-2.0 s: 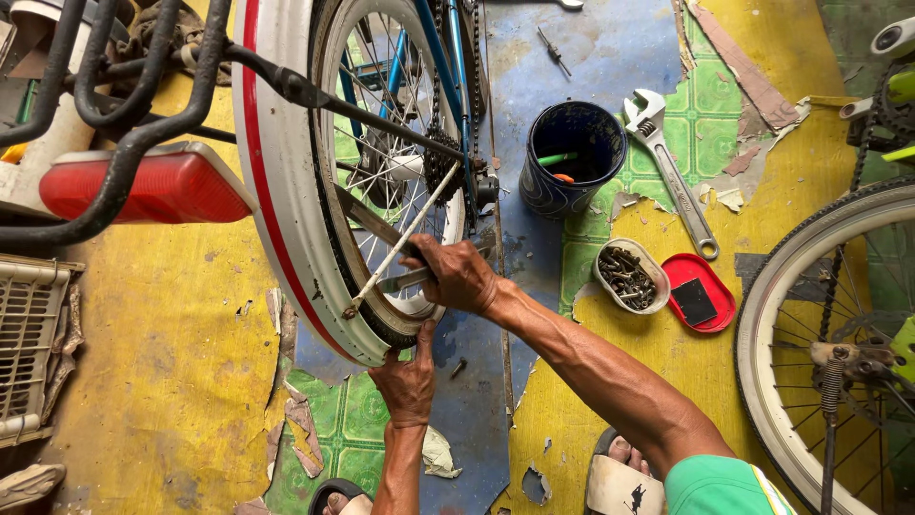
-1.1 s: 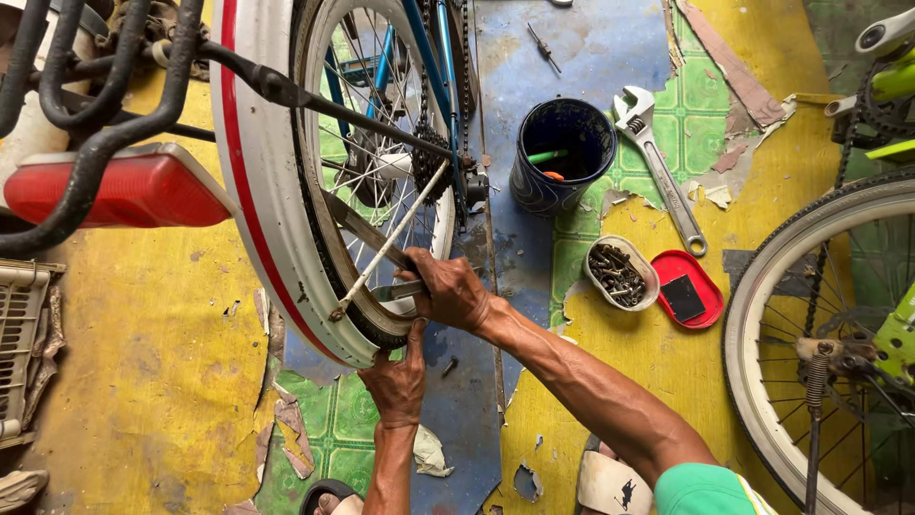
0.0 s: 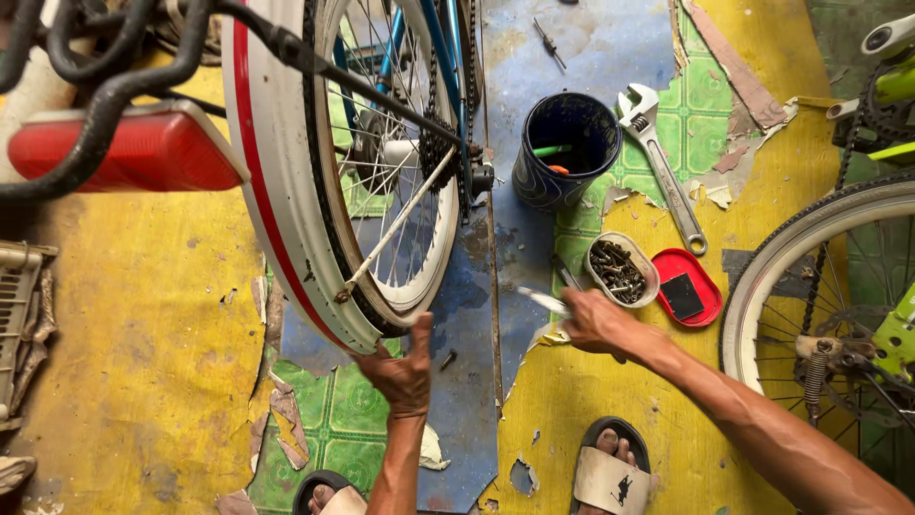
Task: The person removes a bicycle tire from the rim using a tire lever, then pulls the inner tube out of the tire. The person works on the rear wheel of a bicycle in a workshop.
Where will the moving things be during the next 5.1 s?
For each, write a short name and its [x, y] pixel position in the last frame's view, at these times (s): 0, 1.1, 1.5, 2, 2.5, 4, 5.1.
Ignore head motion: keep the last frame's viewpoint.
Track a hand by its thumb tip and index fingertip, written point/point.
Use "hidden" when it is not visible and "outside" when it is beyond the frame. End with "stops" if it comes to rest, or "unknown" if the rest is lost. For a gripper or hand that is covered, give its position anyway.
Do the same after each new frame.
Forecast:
flat steel tire lever: [560, 308] [447, 359] [442, 358] [480, 281] [481, 298] [447, 350] [478, 232]
left hand: [421, 325]/[347, 314] [410, 321]/[397, 310] [408, 326]/[408, 313] [425, 323]/[402, 307] [422, 310]/[395, 302] [408, 320]/[396, 310] [423, 331]/[396, 311]
right hand: [569, 320]/[572, 314] [439, 353]/[426, 356] [431, 354]/[419, 349] [476, 292]/[472, 288] [475, 304]/[483, 296] [434, 338]/[423, 330] [472, 263]/[458, 266]

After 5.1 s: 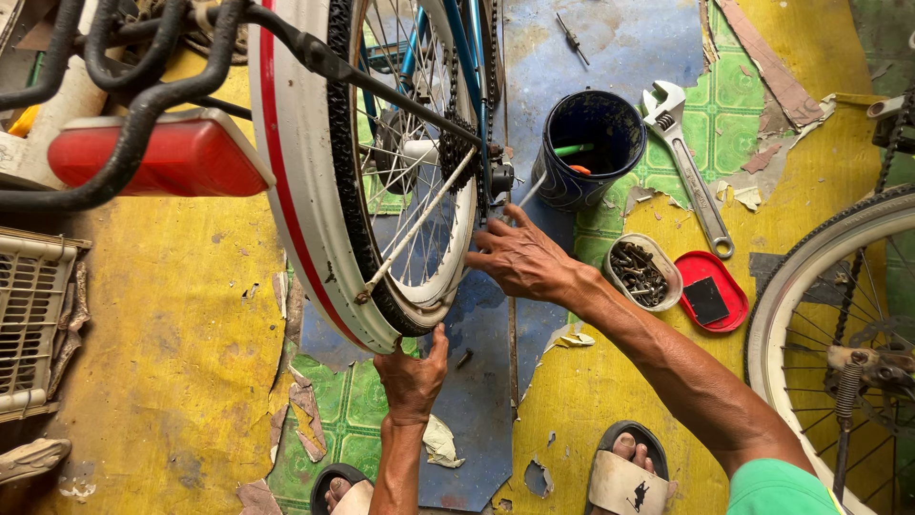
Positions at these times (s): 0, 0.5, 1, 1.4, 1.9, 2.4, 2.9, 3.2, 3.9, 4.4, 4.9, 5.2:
flat steel tire lever: [497, 229] [505, 301] [495, 351] [476, 351] [464, 358] [509, 296] [494, 237] [506, 275] [491, 361] [461, 368] [492, 342] [510, 296]
left hand: [440, 328]/[413, 308] [437, 332]/[367, 318] [434, 317]/[420, 307] [425, 321]/[421, 311] [425, 325]/[416, 312] [431, 331]/[416, 320] [447, 332]/[424, 317] [442, 321]/[419, 307] [439, 316]/[414, 308] [423, 323]/[402, 305] [427, 327]/[396, 306] [437, 326]/[416, 311]
right hand: [491, 261]/[477, 263] [498, 304]/[494, 303] [476, 344]/[471, 337] [461, 347]/[453, 342] [446, 345]/[440, 347] [491, 310]/[474, 300] [490, 267]/[476, 267] [490, 275]/[491, 276] [476, 342]/[471, 350] [448, 353]/[435, 353] [455, 339]/[450, 325] [485, 312]/[486, 308]

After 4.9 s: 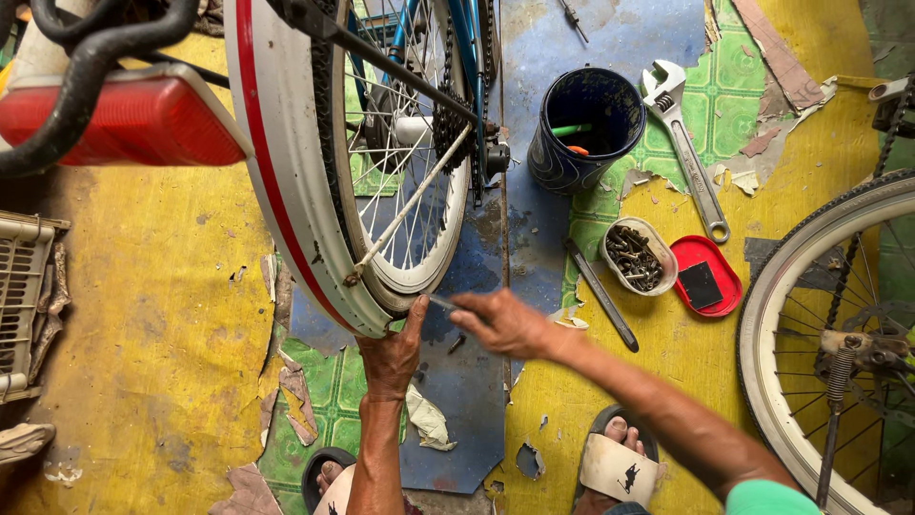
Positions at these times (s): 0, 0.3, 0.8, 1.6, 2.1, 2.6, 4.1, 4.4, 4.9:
bicycle rear wheel with white rim and tire: [395, 140] [400, 140] [405, 135] [417, 123] [405, 128] [403, 134] [401, 140] [399, 139] [405, 134]
flat steel tire lever: [489, 320] [507, 273] [510, 222] [525, 217] [506, 221] [497, 225] [479, 325] [499, 303] [509, 230]
left hand: [422, 305]/[390, 283] [432, 304]/[410, 288] [448, 296]/[432, 289] [450, 289]/[415, 271] [420, 308]/[434, 287] [410, 314]/[417, 311] [427, 300]/[417, 291] [433, 303]/[419, 293] [447, 302]/[425, 295]
right hand: [450, 317]/[445, 302] [481, 290]/[483, 286] [494, 251]/[485, 250] [486, 259]/[508, 246] [469, 265]/[503, 248] [460, 274]/[502, 253] [457, 316]/[454, 307] [467, 304]/[464, 290] [487, 259]/[478, 258]

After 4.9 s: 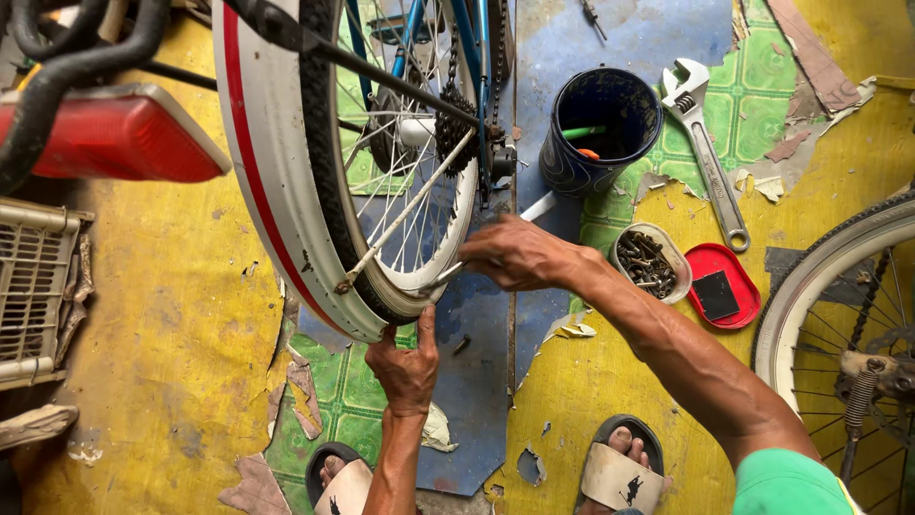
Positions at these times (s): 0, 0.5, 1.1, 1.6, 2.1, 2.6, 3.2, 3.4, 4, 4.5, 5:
flat steel tire lever: [492, 242] [505, 311] [469, 335] [456, 343] [464, 334] [478, 237] [478, 234] [477, 262] [476, 344] [447, 345] [498, 257]
left hand: [429, 310]/[409, 302] [442, 298]/[426, 298] [422, 299]/[431, 282] [414, 306]/[421, 283] [426, 306]/[427, 292] [444, 304]/[427, 293] [427, 313]/[405, 301] [407, 316]/[372, 304] [425, 303]/[431, 284] [418, 308]/[424, 289] [438, 306]/[428, 295]
right hand: [468, 271]/[461, 268] [495, 282]/[483, 281] [455, 322]/[455, 296] [436, 324]/[437, 301] [449, 322]/[445, 300] [489, 250]/[473, 248] [464, 269]/[481, 261] [459, 264]/[480, 275] [460, 325]/[455, 335] [434, 310]/[429, 329] [474, 267]/[476, 263]

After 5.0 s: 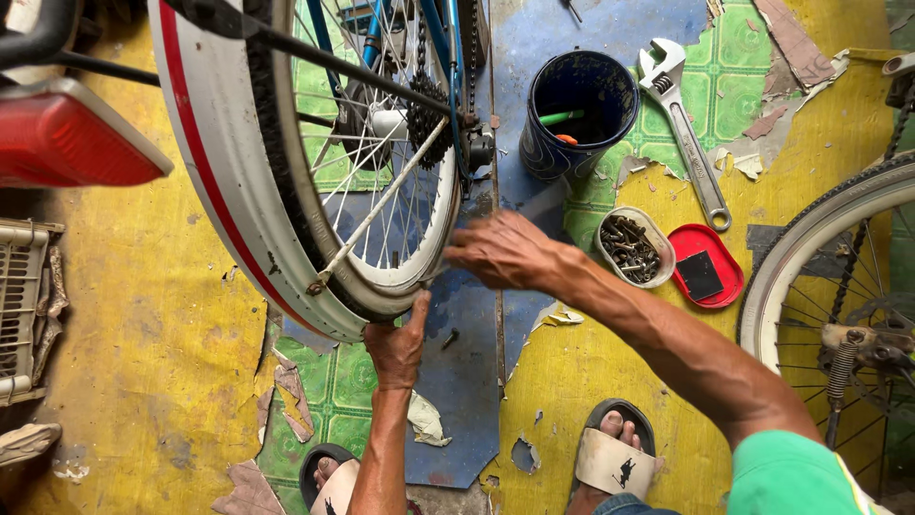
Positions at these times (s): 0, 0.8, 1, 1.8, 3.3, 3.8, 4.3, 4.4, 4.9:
bicycle rear wheel with white rim and tire: [360, 137] [363, 130] [365, 126] [359, 136] [385, 121] [381, 122] [376, 116] stops
flat steel tire lever: [486, 246] [555, 282] [590, 310] stops
left hand: [425, 299]/[414, 289] [420, 279]/[404, 282] [420, 278]/[404, 283] [405, 281]/[374, 277] [456, 292]/[448, 287] [459, 290]/[452, 285] [459, 283]/[449, 268] [451, 278]/[442, 274] [445, 281]/[436, 271]
right hand: [460, 256]/[462, 252] [505, 266]/[504, 236] [457, 282]/[442, 235] [430, 297]/[433, 261] [463, 292]/[451, 230] [458, 294]/[442, 233] [453, 295]/[455, 254] [453, 296]/[453, 258] [452, 285]/[451, 261]

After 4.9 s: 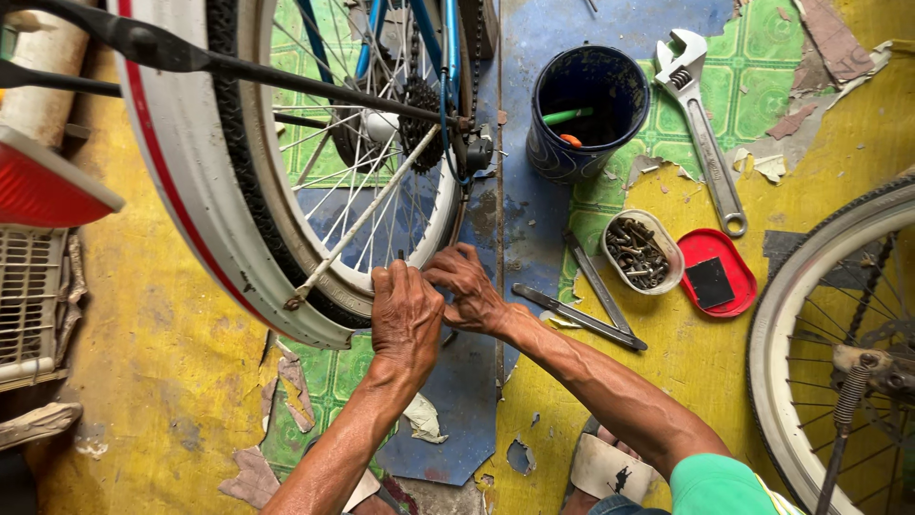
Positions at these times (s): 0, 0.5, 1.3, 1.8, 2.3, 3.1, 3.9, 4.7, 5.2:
bicycle rear wheel with white rim and tire: [343, 140] [344, 138] [351, 134] [348, 138] [335, 149] [325, 151] stops
flat steel tire lever: [579, 316] [579, 316] [579, 316] [579, 316] [560, 312] [485, 268] [450, 261] [450, 266] [531, 294]
left hand: [415, 299]/[406, 289] [426, 293]/[411, 236] [412, 213]/[400, 217] [408, 212]/[394, 208] [399, 225]/[384, 220] [386, 229]/[381, 229] [389, 215]/[384, 222] [391, 218]/[386, 222] [390, 226]/[383, 225]
right hand: [422, 303]/[422, 280] [430, 297]/[426, 267] [432, 306]/[425, 286] [429, 310]/[419, 291] [580, 292]/[583, 299] [460, 286]/[444, 264] [425, 262]/[425, 269] [423, 267]/[417, 274] [522, 297]/[537, 285]

